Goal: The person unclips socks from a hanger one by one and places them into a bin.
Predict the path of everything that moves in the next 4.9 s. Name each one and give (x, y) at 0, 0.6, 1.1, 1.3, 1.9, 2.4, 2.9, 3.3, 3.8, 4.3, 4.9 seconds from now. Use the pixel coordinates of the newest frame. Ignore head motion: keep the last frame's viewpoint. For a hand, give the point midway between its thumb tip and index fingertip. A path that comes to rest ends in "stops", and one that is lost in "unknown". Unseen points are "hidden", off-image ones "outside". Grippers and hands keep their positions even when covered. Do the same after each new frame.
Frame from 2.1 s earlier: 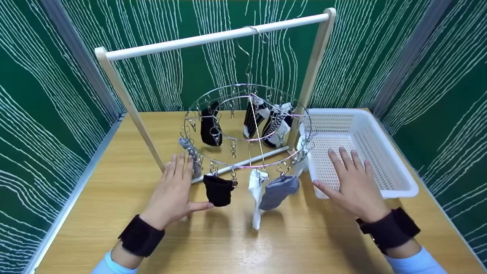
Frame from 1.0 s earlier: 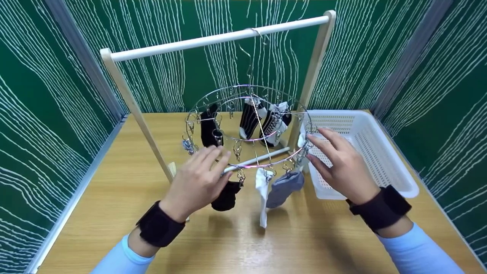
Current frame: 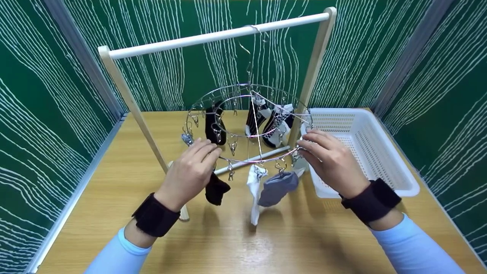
white sock: (255, 192) (255, 192) (255, 192) (255, 192) (255, 192) (255, 192) (255, 192) (255, 192) (255, 192) (255, 192) (253, 206)
left hand: (226, 152) (232, 155) (259, 173) (262, 174) stops
right hand: (308, 147) (303, 150) (302, 150) (302, 150) (305, 148) (305, 149) (310, 165) (286, 199) (269, 202) (264, 192) (259, 199)

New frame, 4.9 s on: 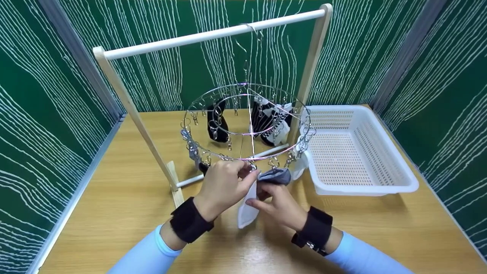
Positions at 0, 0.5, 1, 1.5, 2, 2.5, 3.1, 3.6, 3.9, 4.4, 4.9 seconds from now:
white sock: (249, 202) (251, 201) (253, 207) (260, 215) (277, 211) (310, 171) (336, 138) (340, 128) (339, 131) (335, 149) (336, 163)
left hand: (264, 171) (261, 172) (257, 172) (256, 170) (254, 170) stops
right hand: (258, 197) (263, 205) (265, 210) (273, 221) (290, 216) (322, 177) (347, 140) (351, 130) (349, 132) (345, 144) (341, 155)

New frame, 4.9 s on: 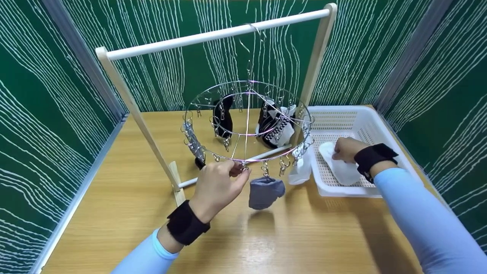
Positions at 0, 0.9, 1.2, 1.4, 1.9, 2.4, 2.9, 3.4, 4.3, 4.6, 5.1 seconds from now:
left hand: (255, 169) (256, 169) (255, 169) (256, 169) (255, 169) (252, 172) (245, 170) (264, 171) stops
right hand: (345, 156) (337, 151) (334, 136) (332, 126) (321, 126) (317, 134) (316, 134) (316, 135) (316, 134) (320, 130) (319, 154)

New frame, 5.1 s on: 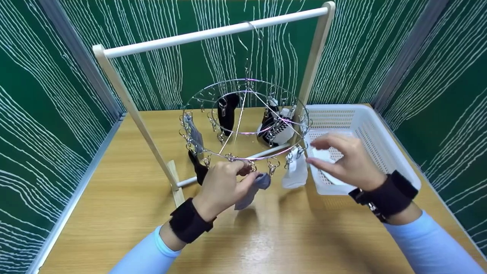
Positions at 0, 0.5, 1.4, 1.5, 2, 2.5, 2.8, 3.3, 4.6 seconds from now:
gray sock: (253, 190) (253, 190) (255, 189) (254, 191) (254, 193) (256, 193) (256, 194) (258, 201) (317, 174)
right hand: (318, 153) (296, 182) (264, 190) (262, 189) (265, 193) (265, 195) (266, 195) (269, 205) (326, 175)

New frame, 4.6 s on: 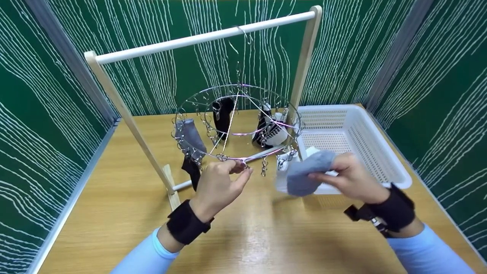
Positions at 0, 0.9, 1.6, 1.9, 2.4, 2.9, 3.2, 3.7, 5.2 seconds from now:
gray sock: (307, 173) (342, 136) (347, 146) (337, 153) (323, 164) stops
left hand: (258, 168) (258, 168) (258, 168) (257, 169) (257, 169) (256, 169) (255, 169) (254, 169) (240, 153)
right hand: (318, 174) (361, 134) (358, 138) (347, 144) (335, 165) (326, 141) (323, 127) (305, 130) (301, 139)

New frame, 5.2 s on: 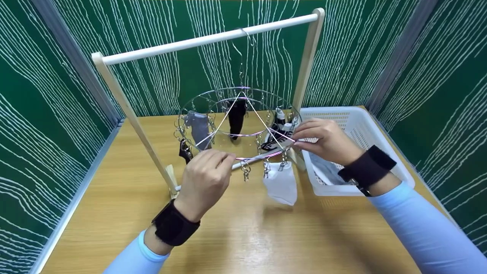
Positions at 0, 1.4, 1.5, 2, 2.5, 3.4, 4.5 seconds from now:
left hand: (241, 155) (215, 142) (214, 142) (249, 166) (262, 166) stops
right hand: (302, 141) (290, 150) (290, 151) (289, 151) (289, 151) (289, 151) (296, 166)

